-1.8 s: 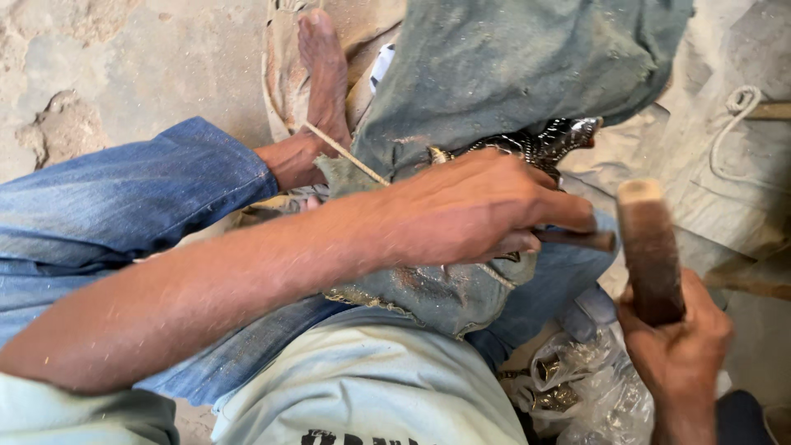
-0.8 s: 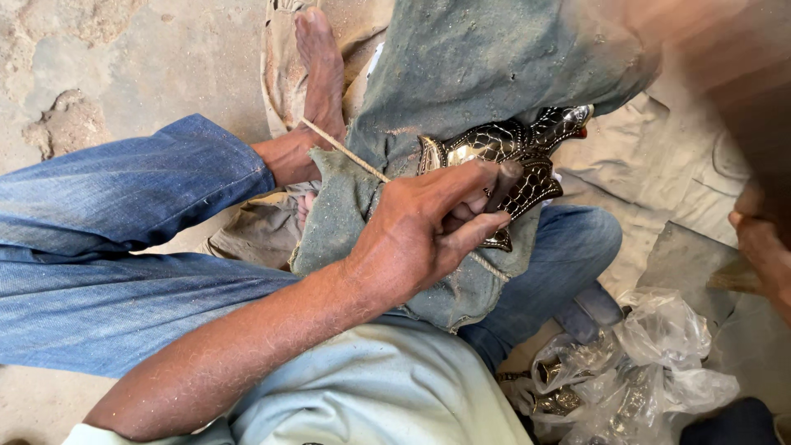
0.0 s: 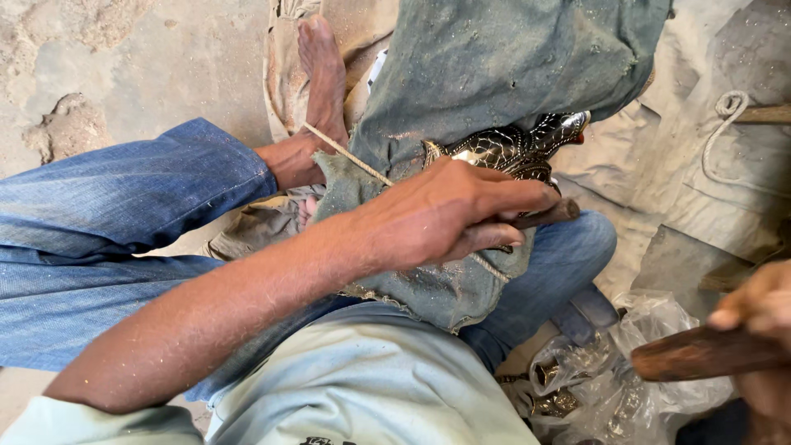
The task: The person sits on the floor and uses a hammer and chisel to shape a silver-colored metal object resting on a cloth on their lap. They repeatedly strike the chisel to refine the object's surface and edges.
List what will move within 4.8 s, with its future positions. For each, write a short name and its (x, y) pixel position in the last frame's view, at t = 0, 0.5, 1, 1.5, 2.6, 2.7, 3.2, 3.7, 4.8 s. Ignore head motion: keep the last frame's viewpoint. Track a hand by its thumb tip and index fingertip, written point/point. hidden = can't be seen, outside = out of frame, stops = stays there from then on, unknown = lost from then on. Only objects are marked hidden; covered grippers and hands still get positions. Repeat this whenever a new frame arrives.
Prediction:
wooden mallet stick: (735, 350) (663, 308) (734, 335) (571, 264) (638, 297) (632, 283) (595, 288) (640, 315) (627, 312)
metal chisel: (538, 218) (549, 234) (551, 239) (226, 109) (565, 229) (564, 228) (561, 238) (561, 249) (562, 250)
left hand: (535, 247)/(564, 196) (526, 260)/(587, 216) (529, 265)/(594, 222) (239, 133)/(227, 100) (544, 250)/(598, 215) (545, 252)/(594, 213) (539, 263)/(594, 227) (538, 274)/(594, 241) (537, 272)/(603, 234)
right hand: (674, 319)/(697, 320) (644, 354)/(683, 320) (642, 340)/(697, 301) (536, 266)/(556, 249) (563, 310)/(595, 292) (558, 316)/(583, 291) (561, 326)/(572, 298) (582, 320)/(607, 299) (545, 332)/(564, 323)

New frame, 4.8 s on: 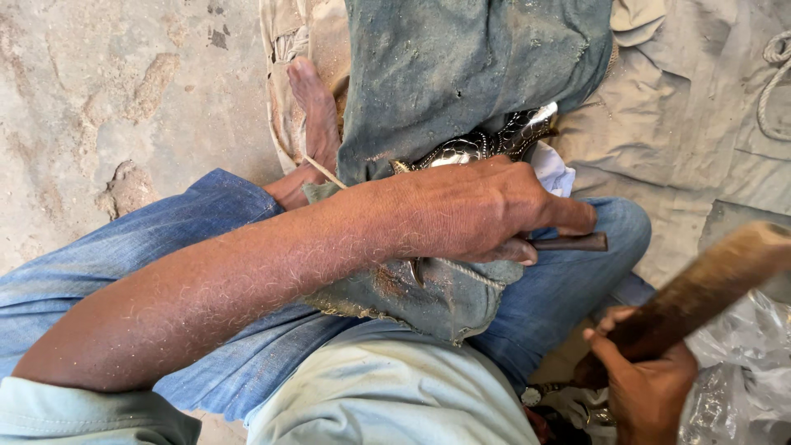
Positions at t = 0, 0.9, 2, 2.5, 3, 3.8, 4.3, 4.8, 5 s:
wooden mallet stick: (686, 303) (743, 276) (703, 265) (769, 323) (737, 388) (780, 330) outside (675, 168) (657, 180)
metal chisel: (556, 244) (555, 236) (552, 229) (552, 240) (584, 151) (501, 186) (482, 183) (480, 186) (480, 192)
left hand: (533, 270)/(598, 221) (534, 263)/(592, 209) (531, 257)/(584, 207) (530, 265)/(586, 223) (508, 213)/(529, 158) (481, 222)/(510, 160) (469, 217)/(491, 153) stops
right hand: (590, 333)/(610, 321) (655, 322)/(675, 302) (662, 319)/(686, 297) (668, 327)/(696, 297) (651, 344)/(692, 326) (686, 306)/(740, 272) (716, 285)/(753, 286) (691, 261)/(703, 232) (691, 267)/(704, 241)

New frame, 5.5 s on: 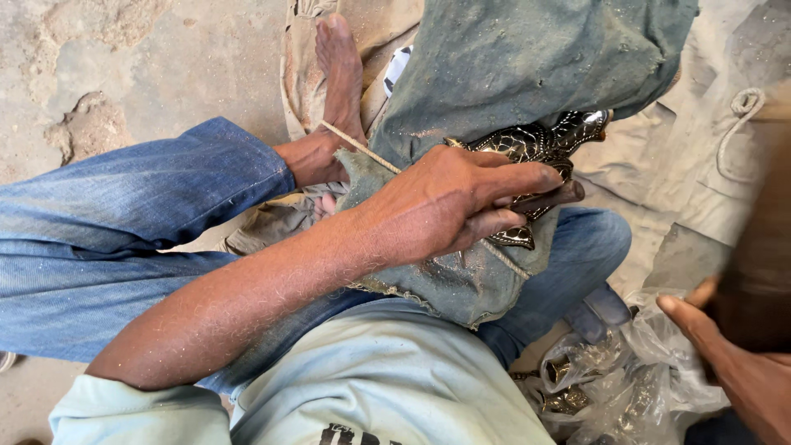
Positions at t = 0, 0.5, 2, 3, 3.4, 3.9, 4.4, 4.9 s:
wooden mallet stick: (760, 241) (701, 263) (748, 334) (649, 212) (740, 226) (739, 204) (686, 169) (733, 226)
metal chisel: (546, 198) (545, 200) (551, 203) (567, 200) (572, 203) (569, 204) stops
left hand: (530, 230)/(559, 172) (528, 230)/(558, 172) (532, 230)/(561, 185) (550, 226)/(583, 176) (547, 229)/(587, 179) stops
right hand: (678, 322)/(682, 287) (678, 318)/(697, 266) (661, 319)/(703, 281) (647, 284)/(674, 228) (645, 273)/(679, 240) (650, 245)/(675, 230) (639, 264)/(686, 217) (651, 300)/(673, 290)

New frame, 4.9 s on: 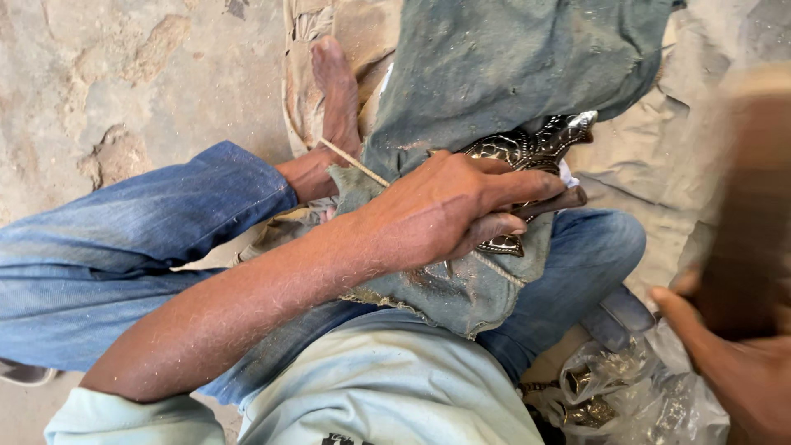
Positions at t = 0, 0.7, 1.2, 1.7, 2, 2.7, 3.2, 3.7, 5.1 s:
wooden mallet stick: (748, 222) (750, 240) (688, 246) (712, 260) (769, 323) (577, 253) (611, 265) (668, 216) (690, 220)
metal chisel: (548, 204) (554, 207) (545, 215) (543, 224) (540, 226) (442, 216) (439, 199) (445, 141) (496, 185)
thin beige holding cord: (382, 180) (382, 180) (382, 180) (382, 180) (382, 180) (445, 211) (452, 212) (474, 172) (364, 166)
left hand: (525, 233)/(565, 178) (528, 239)/(567, 183) (522, 242)/(569, 187) (523, 256)/(578, 200) (523, 252)/(573, 197) (409, 237)/(443, 199) (413, 219)/(447, 183) (427, 153)/(465, 123) (477, 217)/(500, 162)
right hand: (665, 303)/(687, 292) (684, 293)/(710, 278) (695, 294)/(750, 267) (675, 306)/(693, 280) (701, 314)/(745, 294) (515, 296)/(532, 281) (529, 320)/(547, 294) (559, 237)/(584, 232) (708, 300)/(723, 280)

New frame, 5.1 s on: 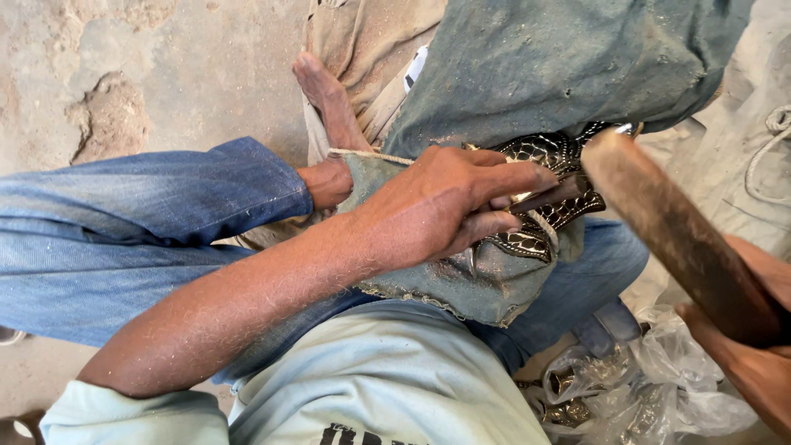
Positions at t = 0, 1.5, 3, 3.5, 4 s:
wooden mallet stick: (686, 241) (747, 366) (715, 281) (668, 266) (764, 329)
metal chisel: (544, 198) (544, 221) (545, 227) (549, 215) (546, 215)
left hand: (519, 229)/(551, 174) (524, 243)/(560, 198) (516, 240)/(563, 209) (518, 235)/(566, 192) (515, 234)/(560, 193)
right hand: (694, 320)/(708, 301) (700, 360)/(741, 320) (653, 347)/(696, 335) (650, 337)/(680, 333) (669, 313)/(674, 326)

